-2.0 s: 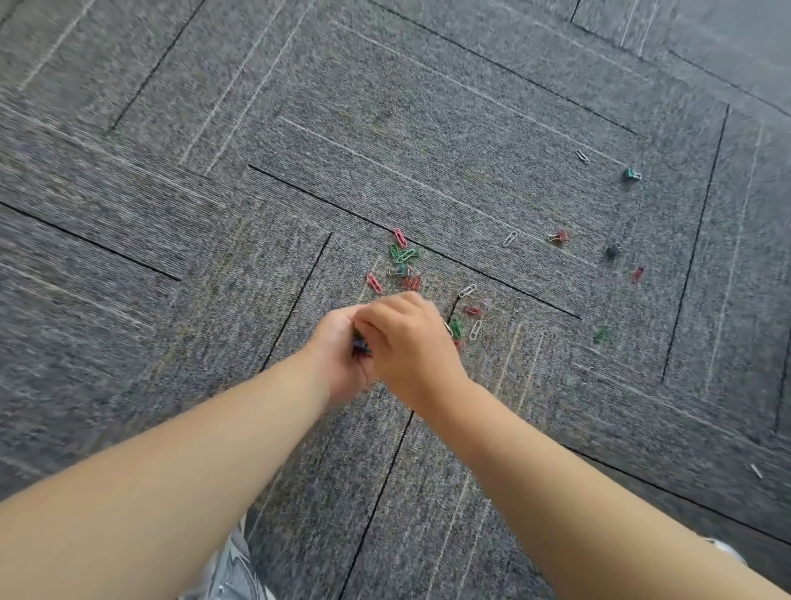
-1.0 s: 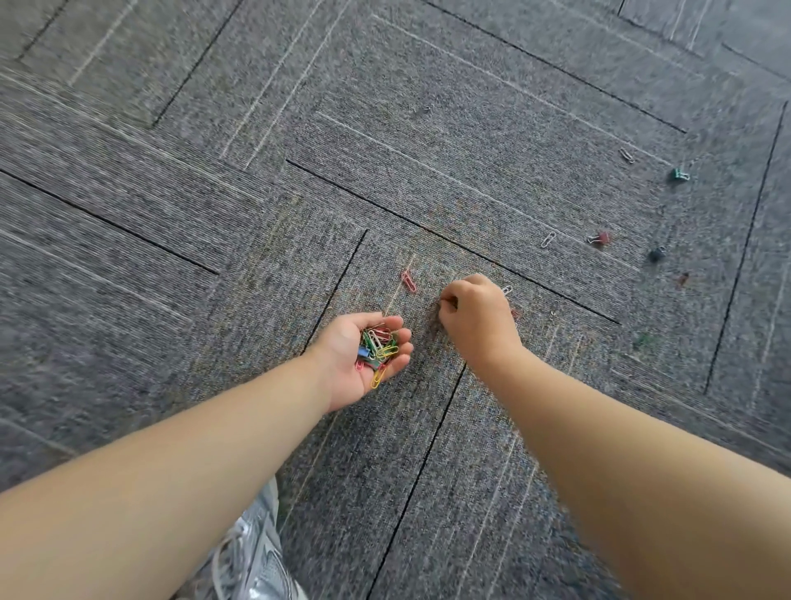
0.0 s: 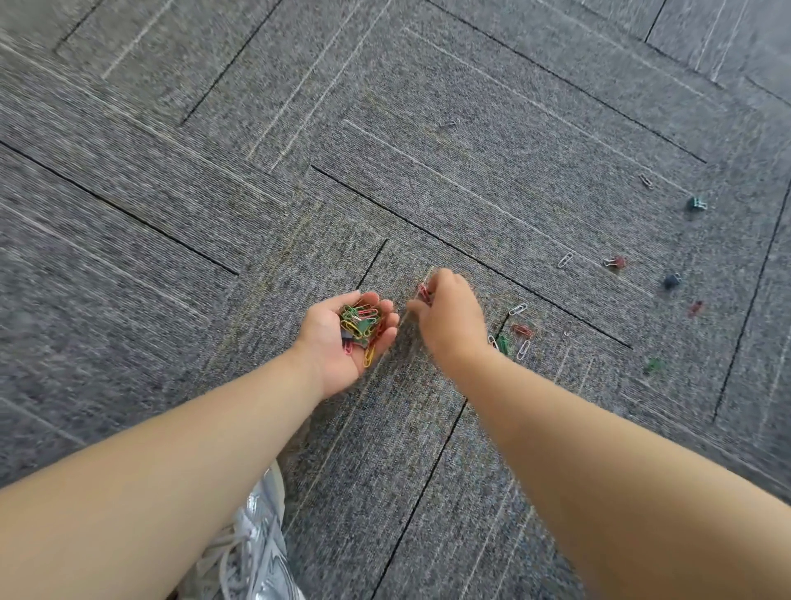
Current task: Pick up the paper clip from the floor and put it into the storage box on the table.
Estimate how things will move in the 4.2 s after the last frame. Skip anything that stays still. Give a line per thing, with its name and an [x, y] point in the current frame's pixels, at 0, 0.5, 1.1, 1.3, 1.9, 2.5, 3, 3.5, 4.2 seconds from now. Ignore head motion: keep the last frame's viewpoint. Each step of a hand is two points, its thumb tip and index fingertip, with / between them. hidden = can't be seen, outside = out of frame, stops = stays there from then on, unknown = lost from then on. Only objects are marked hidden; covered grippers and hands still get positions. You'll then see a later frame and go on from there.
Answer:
bunch of colorful clips: [360, 327] [362, 337] [419, 347] [426, 350] [435, 359] [462, 349] [456, 358] [458, 357] [511, 306]
left hand: [364, 296]/[379, 300] [366, 308]/[381, 312] [428, 321]/[447, 331] [436, 323]/[456, 333] [443, 331]/[466, 344] [474, 338]/[495, 348] [465, 332]/[485, 344] [466, 332]/[487, 343] [523, 285]/[544, 295]
right hand: [416, 294]/[428, 286] [418, 295]/[422, 286] [502, 324]/[513, 295] [490, 363]/[500, 322] [540, 379]/[523, 368] [484, 379]/[462, 386] [524, 341]/[516, 331] [488, 343]/[491, 352] [569, 314]/[569, 323]

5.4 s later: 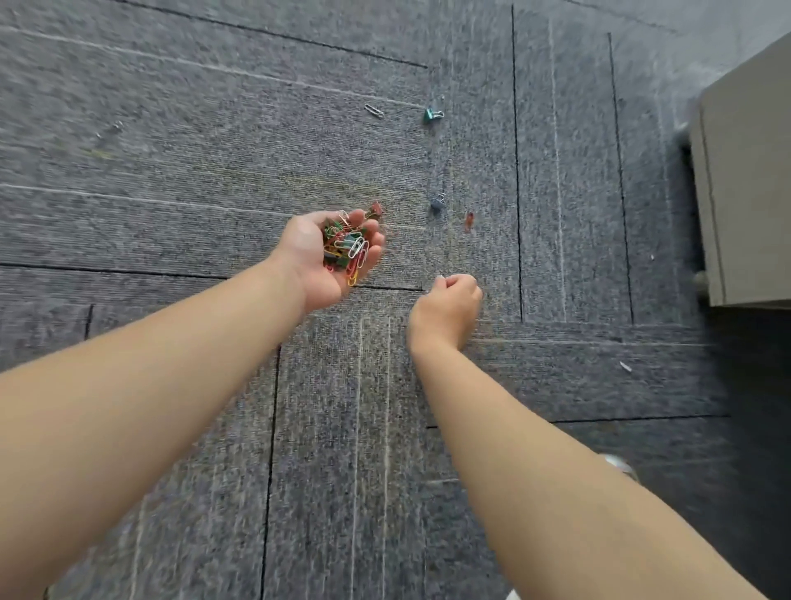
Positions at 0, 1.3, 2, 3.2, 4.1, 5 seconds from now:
bunch of colorful clips: [345, 246] [306, 238] [286, 232] [280, 233] [303, 199] [161, 213]
left hand: [344, 222]/[363, 220] [307, 211]/[326, 204] [278, 204]/[295, 192] [270, 205]/[288, 199] [295, 171]/[311, 163] [149, 180]/[157, 172]
right hand: [445, 275]/[443, 284] [440, 217]/[436, 201] [356, 177]/[348, 175] [369, 194]/[355, 180] [436, 85]/[422, 100] [175, 97]/[168, 108]

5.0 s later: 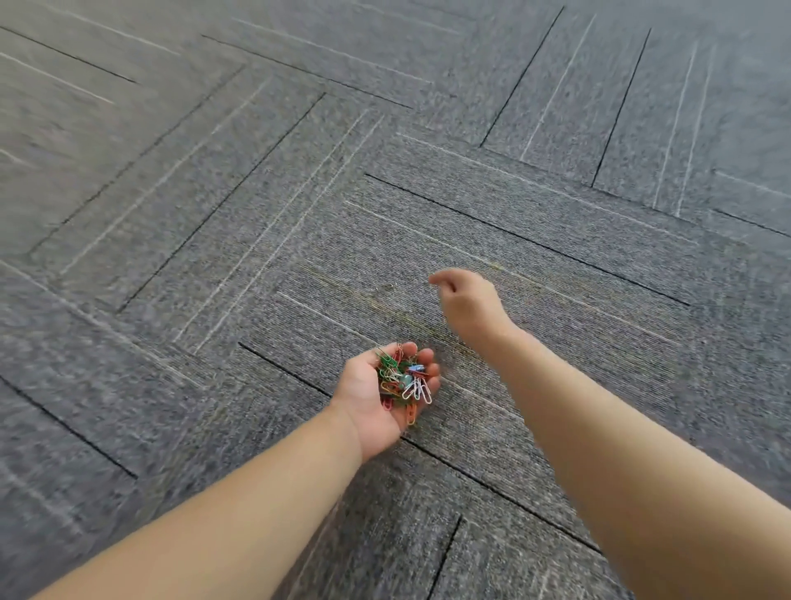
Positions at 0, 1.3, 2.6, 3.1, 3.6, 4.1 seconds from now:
bunch of colorful clips: [403, 381] [378, 395] hidden hidden hidden hidden
left hand: [403, 347]/[419, 352] [376, 361]/[388, 369] unknown
right hand: [445, 281]/[433, 284] [420, 294]/[434, 264] unknown

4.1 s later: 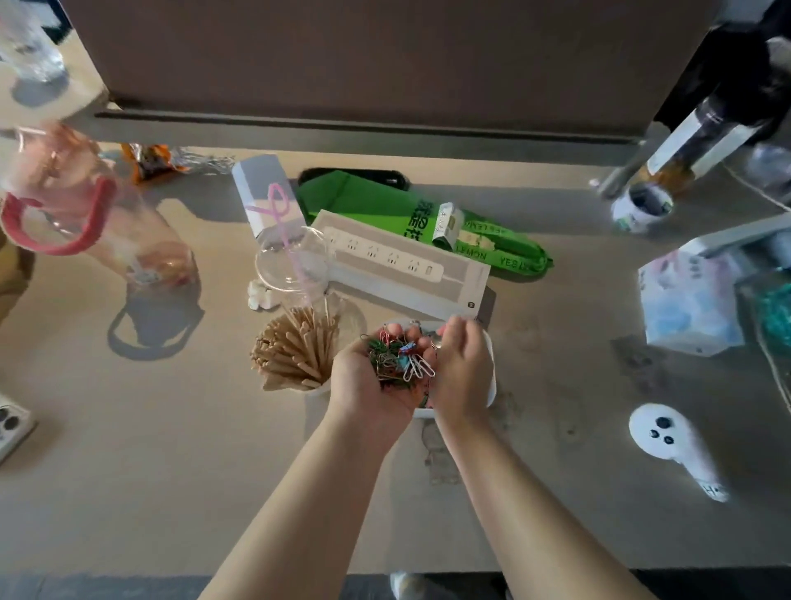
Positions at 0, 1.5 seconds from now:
bunch of colorful clips: [398, 359] [430, 367]
left hand: [399, 330]/[404, 330] [397, 318]/[423, 318]

